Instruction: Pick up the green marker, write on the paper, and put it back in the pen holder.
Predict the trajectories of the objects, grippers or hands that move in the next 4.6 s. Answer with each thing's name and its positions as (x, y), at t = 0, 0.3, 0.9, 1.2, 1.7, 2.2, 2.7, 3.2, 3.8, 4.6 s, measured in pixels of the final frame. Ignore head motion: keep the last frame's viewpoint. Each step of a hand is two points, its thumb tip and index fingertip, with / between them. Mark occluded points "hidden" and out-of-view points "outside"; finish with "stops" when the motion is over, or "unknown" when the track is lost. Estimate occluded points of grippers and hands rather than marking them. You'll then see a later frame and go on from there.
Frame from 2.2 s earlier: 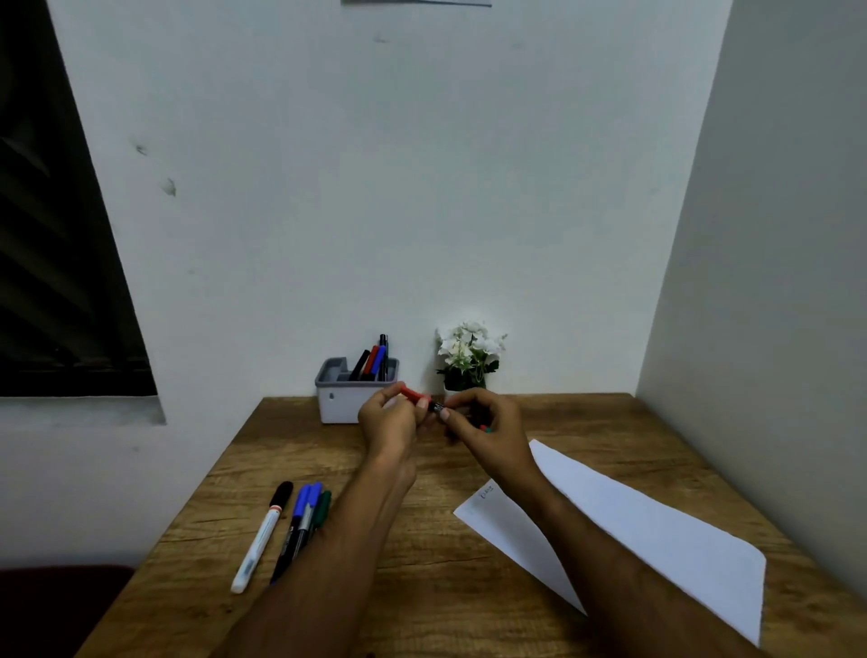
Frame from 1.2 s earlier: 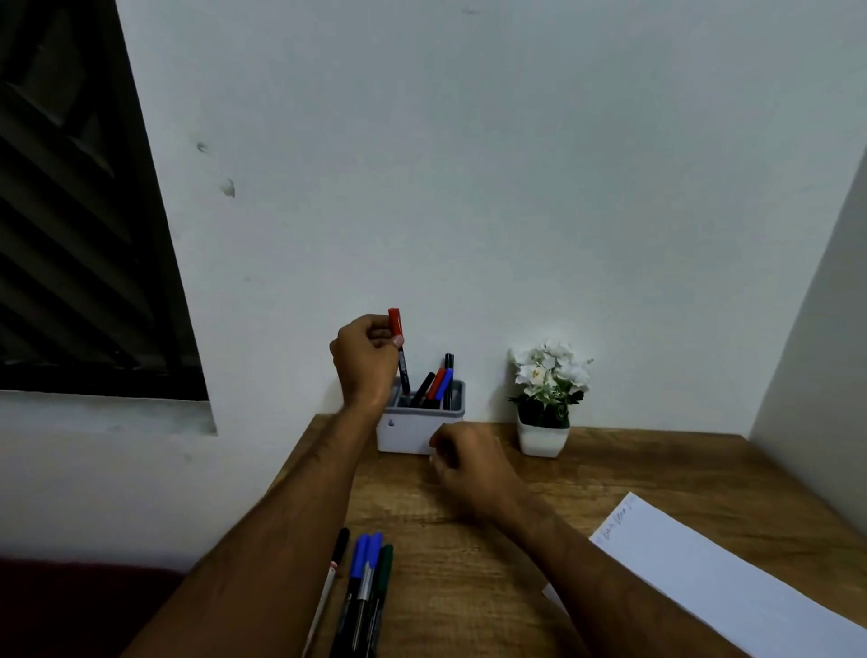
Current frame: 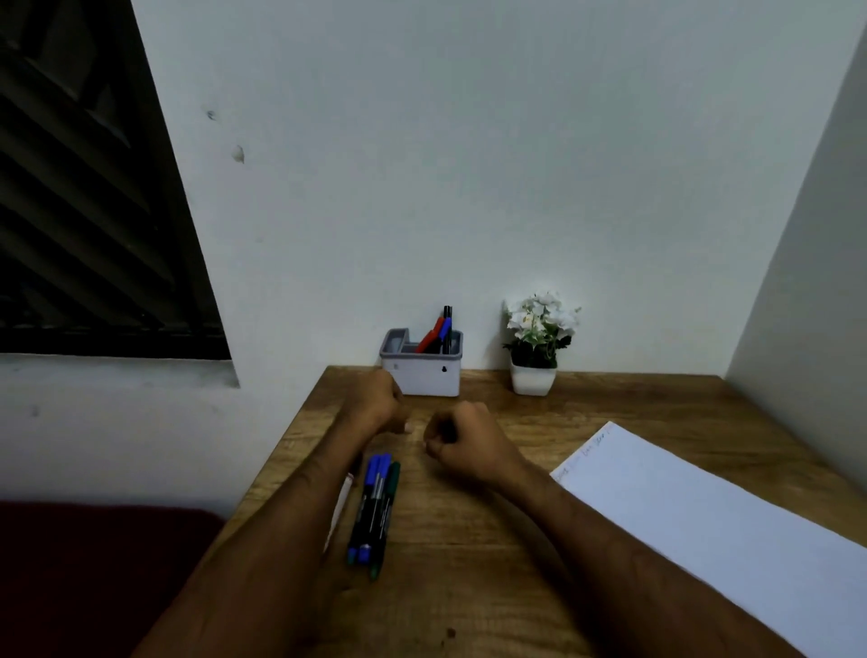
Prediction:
green marker: (385, 521) (385, 521) (403, 518) (434, 501) (491, 450) (511, 446) (541, 456) (579, 423) (594, 456) (592, 462)
green marker cap: (393, 478) (397, 477) (405, 476) (423, 465) (473, 416) (494, 415) (501, 420) (507, 437) stops
left hand: (408, 425)/(401, 415) (397, 451)/(403, 440) (412, 464)/(408, 450) (433, 448)/(415, 449) (475, 410)/(471, 420) (489, 411)/(496, 412) (510, 413)/(491, 421) (497, 421)/(493, 419) (530, 478)/(523, 456) (532, 478)/(527, 447)
right hand: (429, 441)/(425, 444) (393, 486)/(415, 491) (387, 489)/(413, 489) (419, 472)/(439, 472) (471, 427)/(478, 431) (504, 426)/(506, 442) (535, 432)/(532, 448) (584, 445)/(575, 424) (574, 473)/(575, 480) (570, 481)/(591, 506)

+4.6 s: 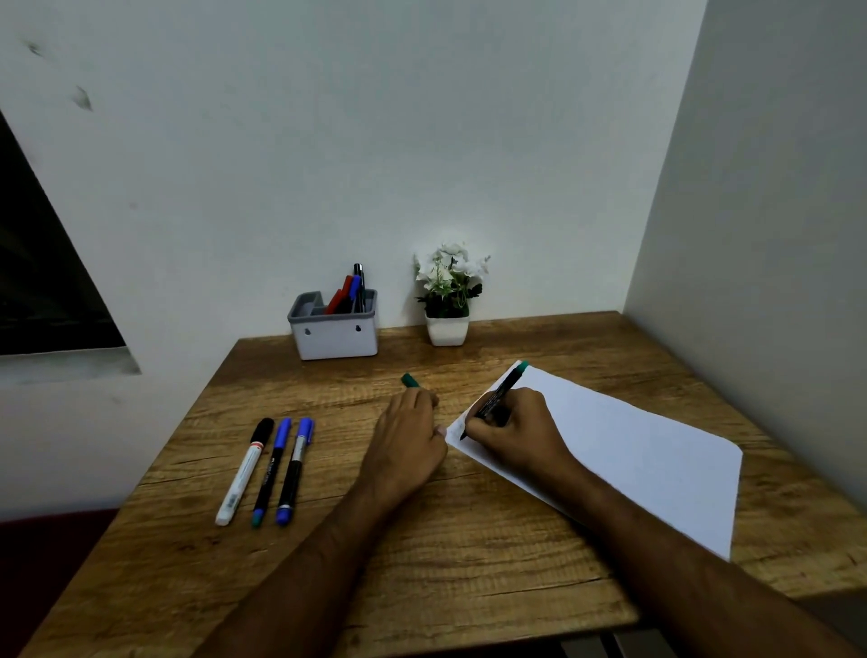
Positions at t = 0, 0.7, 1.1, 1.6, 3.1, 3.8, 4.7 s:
green marker: (496, 397) (496, 398) (500, 396) (503, 393) (523, 343) (503, 348) (486, 359)
green marker cap: (410, 381) (410, 381) (410, 381) (410, 381) hidden hidden (439, 342)
left hand: (443, 419)/(439, 392) (440, 422)/(439, 391) (441, 420)/(440, 390) (443, 420)/(440, 390) (418, 385)/(417, 372) (419, 379)/(422, 382) (433, 331)/(432, 328)
right hand: (474, 417)/(491, 435) (474, 421)/(483, 437) (474, 417)/(477, 429) (476, 414)/(477, 422) (508, 334)/(491, 341) (503, 347)/(495, 341) (491, 362)/(494, 364)

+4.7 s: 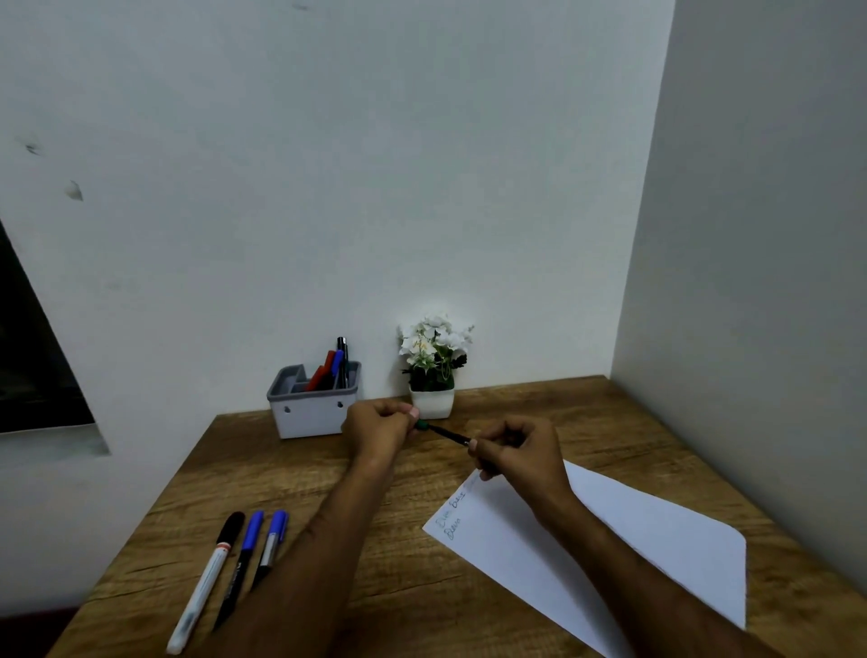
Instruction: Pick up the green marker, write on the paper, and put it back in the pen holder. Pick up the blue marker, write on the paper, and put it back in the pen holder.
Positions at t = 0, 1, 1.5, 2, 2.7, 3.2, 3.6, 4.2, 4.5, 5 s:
green marker: (470, 442) (467, 444) (436, 423) (357, 418) (263, 345) (283, 377) stops
green marker cap: (421, 425) (439, 428) (409, 400) (343, 387) (249, 315) (285, 359) stops
thick blue marker with silver band: (267, 559) (267, 559) (267, 559) (267, 559) (267, 559) (267, 559) (267, 559) (265, 583) (297, 575) (372, 512)
wide blue marker cap: (278, 524) (278, 524) (278, 524) (278, 524) (278, 524) (278, 524) (278, 524) (294, 522) (302, 522) (346, 475)
left hand: (416, 411)/(415, 407) (437, 411)/(430, 404) (414, 396)/(392, 383) (357, 394)/(342, 396) (257, 316)/(247, 322) (280, 373)/(274, 376) (286, 418)/(277, 415) (310, 525)/(287, 507) (311, 505)/(306, 501) (351, 462)/(345, 466)
right hand: (476, 444)/(478, 446) (463, 439)/(463, 444) (437, 429)/(441, 428) (360, 422)/(360, 415) (315, 416)/(312, 403) (325, 424)/(318, 414) (322, 437)/(314, 428) (313, 499)/(301, 503) (315, 500)/(313, 509) (345, 492)/(355, 496)

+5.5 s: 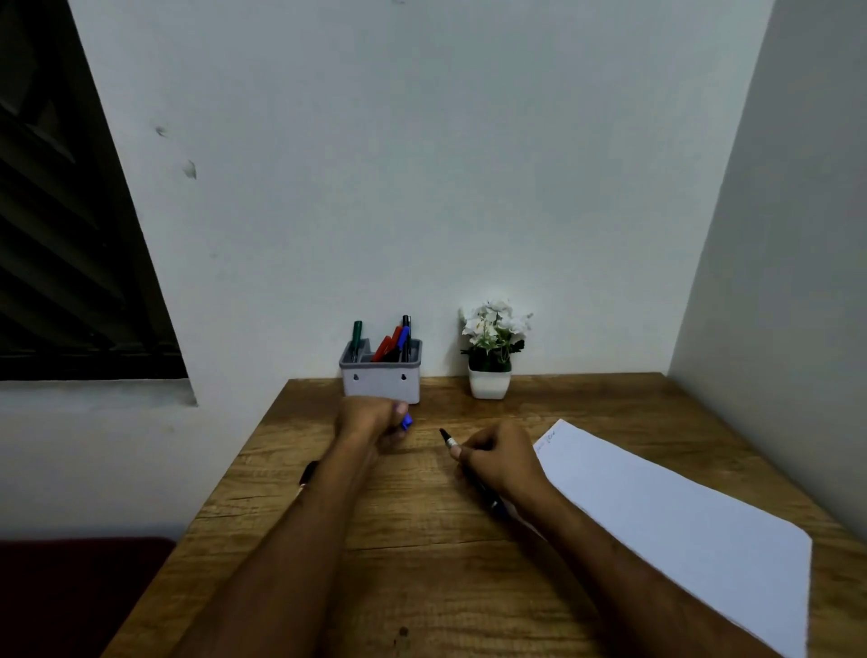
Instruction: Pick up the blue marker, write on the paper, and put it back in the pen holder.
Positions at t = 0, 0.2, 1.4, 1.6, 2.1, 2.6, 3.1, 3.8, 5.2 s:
thick blue marker with silver band: (474, 475) (478, 467) (576, 421) (562, 439) (557, 449) (554, 451) (562, 447) (565, 443) (555, 428)
wide blue marker cap: (405, 422) (428, 443) stops
left hand: (405, 415)/(400, 410) (430, 427)/(427, 429) (489, 478)/(503, 442) (489, 477)/(504, 444) (489, 475)/(505, 444) (488, 476)/(504, 444) (491, 477)/(505, 446) (488, 478)/(505, 447) (491, 464)/(504, 443)
right hand: (451, 446)/(452, 462) (457, 440)/(457, 454) (553, 429)/(544, 434) (534, 448)/(534, 450) (532, 468)/(540, 478) (531, 467)/(540, 477) (535, 464)/(543, 473) (537, 458)/(546, 468) (534, 429)/(529, 423)

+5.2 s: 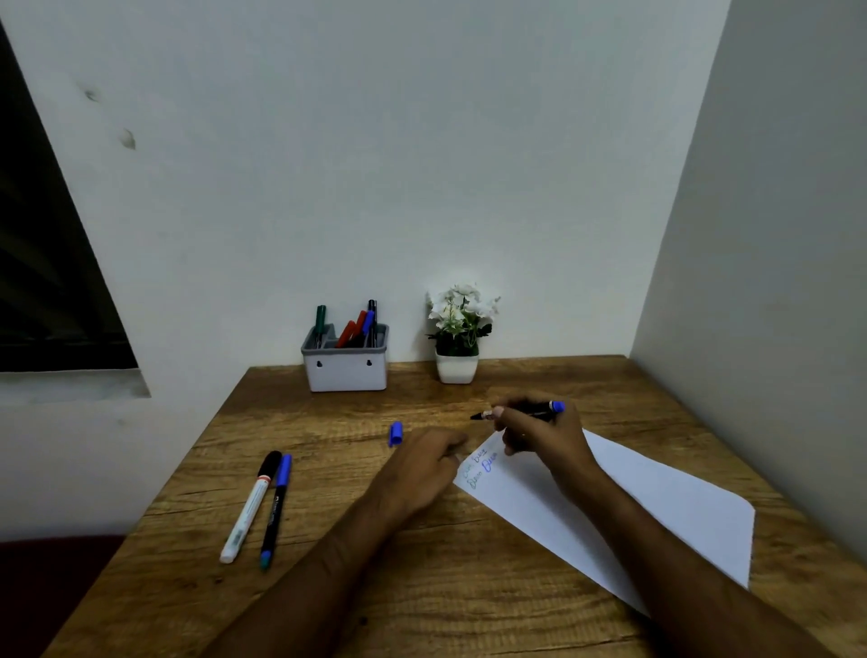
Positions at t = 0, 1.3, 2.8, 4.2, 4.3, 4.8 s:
thick blue marker with silver band: (519, 411) (486, 421) (359, 358) (321, 328) stops
wide blue marker cap: (396, 433) (428, 400) (343, 326) (325, 311) stops
left hand: (456, 448)/(470, 427) (422, 385)/(421, 390) (365, 340)/(347, 326) (322, 340)/(310, 329) (320, 343)/(308, 331) (301, 422)/(282, 401)
right hand: (498, 412)/(493, 406) (473, 419)/(476, 411) (377, 389)/(379, 387) (358, 386)/(353, 379) (358, 386)/(353, 379) (331, 425)/(329, 423)

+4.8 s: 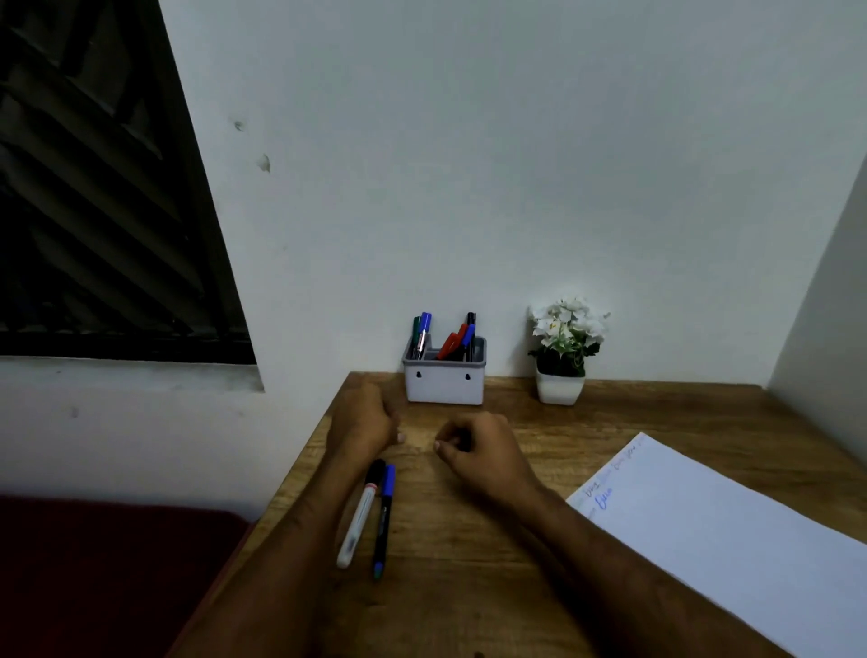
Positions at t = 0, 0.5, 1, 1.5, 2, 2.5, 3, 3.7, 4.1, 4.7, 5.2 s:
slim blue marker: (383, 521) (375, 530) (402, 520) (479, 474) (516, 465) (567, 474) (604, 466) (674, 443) (660, 458) (656, 463) (661, 457)
slim blue marker cap: (389, 480) (389, 496) (426, 474) (459, 453) (492, 436) (506, 428) (519, 455) (528, 459) stops
left hand: (405, 435)/(386, 412) (396, 469)/(399, 457) (416, 465)/(410, 455) (457, 443)/(450, 442) (486, 434)/(493, 427) (508, 421)/(503, 418) (525, 441)/(514, 438) (585, 490)/(599, 464) stops
right hand: (437, 442)/(433, 439) (385, 510)/(408, 509) (397, 499)/(418, 501) (456, 467)/(465, 465) (507, 451)/(510, 472) (567, 453)/(561, 477) (619, 447)/(593, 432) (647, 455)/(645, 457) (633, 471)/(633, 473) (627, 472)/(624, 476) (635, 468)/(635, 475)

